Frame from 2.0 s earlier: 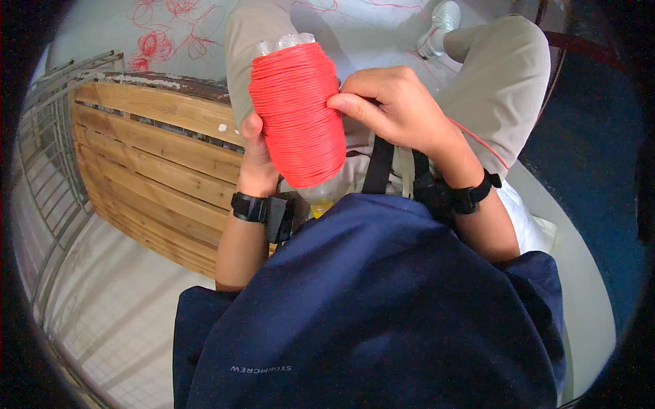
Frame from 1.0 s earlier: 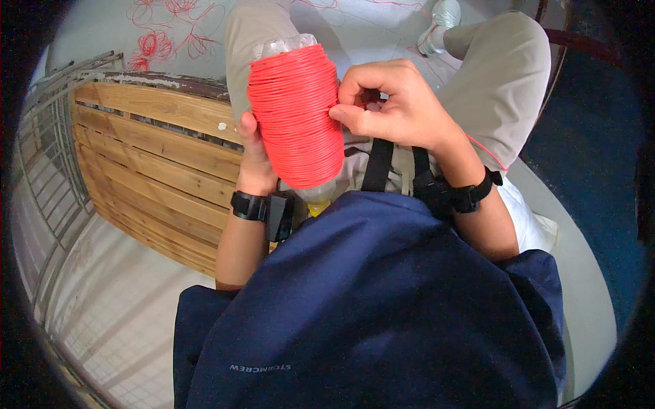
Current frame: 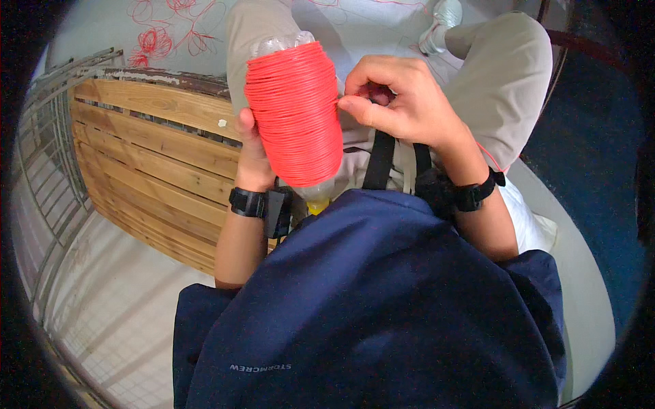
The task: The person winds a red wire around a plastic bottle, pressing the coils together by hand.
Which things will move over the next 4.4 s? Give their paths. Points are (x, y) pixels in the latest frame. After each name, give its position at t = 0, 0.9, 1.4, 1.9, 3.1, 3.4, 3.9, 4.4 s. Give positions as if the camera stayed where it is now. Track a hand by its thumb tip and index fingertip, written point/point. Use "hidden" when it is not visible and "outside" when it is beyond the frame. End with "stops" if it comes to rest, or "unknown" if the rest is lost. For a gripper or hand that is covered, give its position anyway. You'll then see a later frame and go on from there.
loose red wire strand: (485, 152) (373, 96) (349, 96) (345, 92) (351, 99) (342, 95) (500, 155) (501, 156)
left hand: (220, 113)/(301, 82) (232, 106)/(303, 82) (237, 104)/(303, 80) (235, 105)/(306, 78) (244, 101)/(305, 79) (231, 111)/(299, 86) (240, 104)/(298, 89) (249, 105)/(306, 85)
right hand: (346, 104)/(360, 98) (342, 110)/(360, 100) (336, 111)/(363, 105) (338, 103)/(357, 101) (349, 106)/(358, 107) (341, 105)/(355, 108) (333, 115)/(364, 116) (337, 109)/(365, 107)

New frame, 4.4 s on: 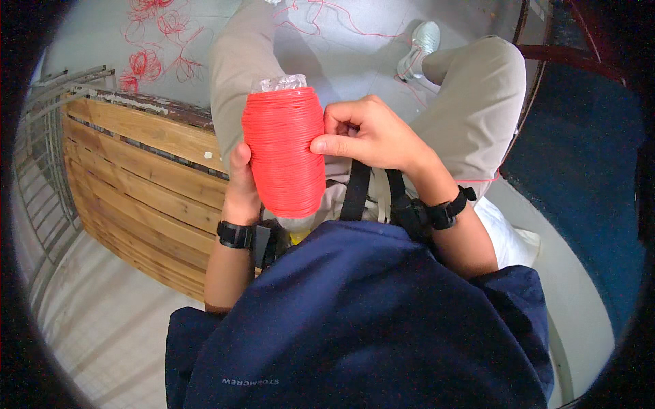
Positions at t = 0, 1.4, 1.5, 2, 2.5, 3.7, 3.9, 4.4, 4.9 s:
loose red wire strand: (471, 181) (473, 181) (474, 180) (353, 137) (345, 137) (464, 180) (466, 183) (464, 184) (317, 142)
left hand: (232, 143)/(285, 120) (258, 138)/(289, 104) (258, 136)/(289, 105) (251, 136)/(292, 111) (249, 134)/(294, 110) (224, 135)/(284, 109) (228, 136)/(288, 113) (220, 133)/(284, 110) (222, 136)/(283, 108)
right hand: (313, 146)/(340, 142) (320, 143)/(352, 140) (324, 145)/(355, 143) (329, 147)/(353, 144) (324, 150)/(359, 141) (315, 149)/(344, 142) (315, 149)/(342, 142) (315, 151)/(336, 148) (320, 149)/(324, 147)

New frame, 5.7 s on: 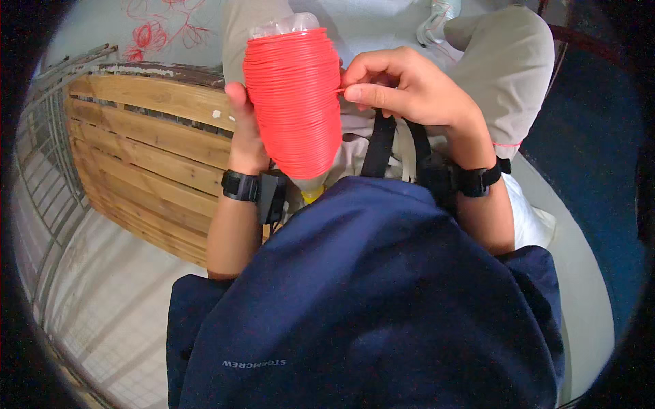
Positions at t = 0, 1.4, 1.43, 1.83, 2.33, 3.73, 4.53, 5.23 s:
plastic bottle wound with red wire: (295, 103) (296, 102) (296, 103) (292, 104) (299, 104) (292, 136) (288, 134) (288, 120)
loose red wire strand: (342, 90) (338, 92) (339, 92) (333, 94) (344, 93) (369, 137) outside (348, 30)
left hand: (224, 87)/(304, 58) (216, 84)/(304, 61) (215, 84)/(303, 58) (208, 87)/(301, 46) (225, 77)/(307, 55) (252, 143)/(293, 97) (239, 171)/(321, 107) (230, 171)/(318, 90)
right hand: (346, 97)/(347, 97) (347, 98)/(351, 97) (346, 98)/(351, 97) (338, 97)/(360, 98) (345, 99)/(362, 101) (442, 141)/(429, 61) outside (356, 49)/(341, 24)

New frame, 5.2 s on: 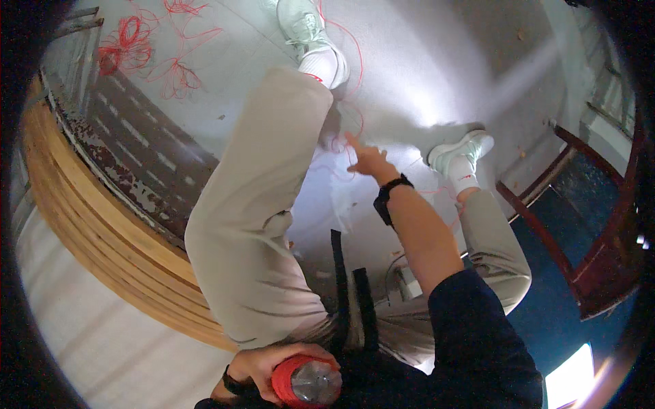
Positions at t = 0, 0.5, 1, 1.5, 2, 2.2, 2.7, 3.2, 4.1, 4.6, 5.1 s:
plastic bottle wound with red wire: (306, 381) (298, 388) (298, 389) (302, 386) (313, 378) (311, 377) (314, 368) (318, 371) (324, 369) stops
loose red wire strand: (348, 146) (353, 151) (389, 125) (386, 176) (409, 223) (417, 233) (490, 336) (544, 378) (547, 372) (535, 293) (419, 284)
left hand: (272, 405)/(324, 352) outside/(318, 364) (264, 408)/(319, 367) outside/(324, 363) outside/(329, 351) (285, 407)/(326, 345) (295, 390)/(331, 326) (307, 391)/(338, 330) (315, 388)/(347, 332) (315, 391)/(352, 333) (314, 394)/(356, 332)
right hand: (345, 172)/(343, 134) (348, 183)/(352, 160) (392, 150)/(406, 126) (400, 179)/(398, 179) (428, 213)/(419, 212) (437, 228)/(437, 227) (475, 362)/(486, 353) (536, 393)/(532, 392) (532, 408)/(540, 404) (522, 350)/(555, 338) (315, 298)/(289, 285)

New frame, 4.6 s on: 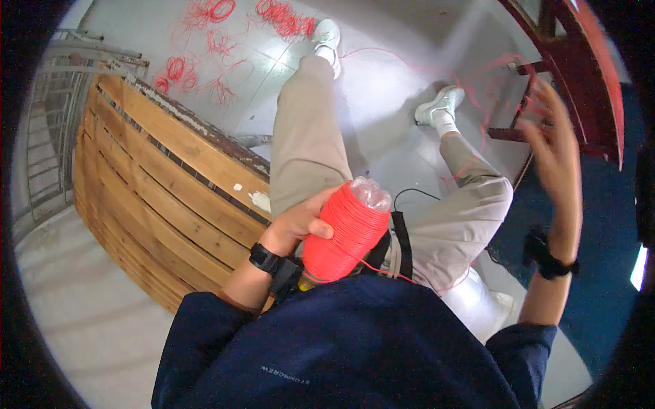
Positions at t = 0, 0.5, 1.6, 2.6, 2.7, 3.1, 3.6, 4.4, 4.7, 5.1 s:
plastic bottle wound with red wire: (346, 231) (347, 231) (356, 233) (359, 220) (360, 220) (339, 220) (330, 213) (352, 222) (356, 221) (350, 219)
loose red wire strand: (496, 87) (378, 80) (418, 170) (406, 277) (406, 280) (458, 299) (458, 299) (375, 235) (378, 230) (374, 225)
left hand: (332, 232)/(369, 193) (334, 248)/(372, 191) (343, 247)/(379, 195) (346, 227)/(371, 173) (346, 225)/(370, 175) (322, 216)/(338, 185) (314, 209)/(331, 181) (337, 229)/(362, 178) (350, 228)/(364, 178) (335, 215)/(357, 177)
right hand: (531, 128)/(540, 89) (324, 136)/(303, 120) (429, 168)/(419, 148) (423, 285)/(403, 229) (420, 306)/(398, 242) (602, 210)/(602, 187) unknown

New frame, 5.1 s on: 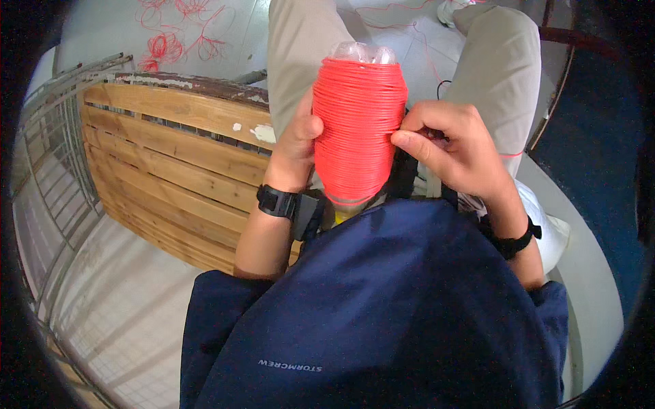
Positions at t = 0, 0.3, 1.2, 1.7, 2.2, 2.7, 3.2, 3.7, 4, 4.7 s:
plastic bottle wound with red wire: (357, 128) (347, 128) (339, 122) (333, 122) (337, 117) (333, 118) (334, 116) (332, 119) (326, 119) (329, 123)
loose red wire strand: (395, 132) (387, 131) (382, 123) (380, 117) (378, 111) (405, 103) (408, 108) (501, 132) (501, 131) (401, 118)
left hand: (326, 124)/(359, 76) (259, 101)/(351, 74) (263, 100)/(351, 75) (282, 108)/(347, 72) (272, 111)/(351, 69) (254, 113)/(345, 65) (253, 117)/(346, 56) (243, 109)/(346, 58) (248, 102)/(335, 56) (245, 113)/(330, 64)
right hand: (399, 139)/(408, 139) (395, 138)/(401, 135) (374, 136)/(397, 126) (378, 133)/(400, 117) (382, 118)/(396, 107) (377, 119)/(402, 110) (381, 117)/(393, 111) (369, 123)/(394, 114) (369, 123)/(385, 118) (367, 131)/(394, 118)

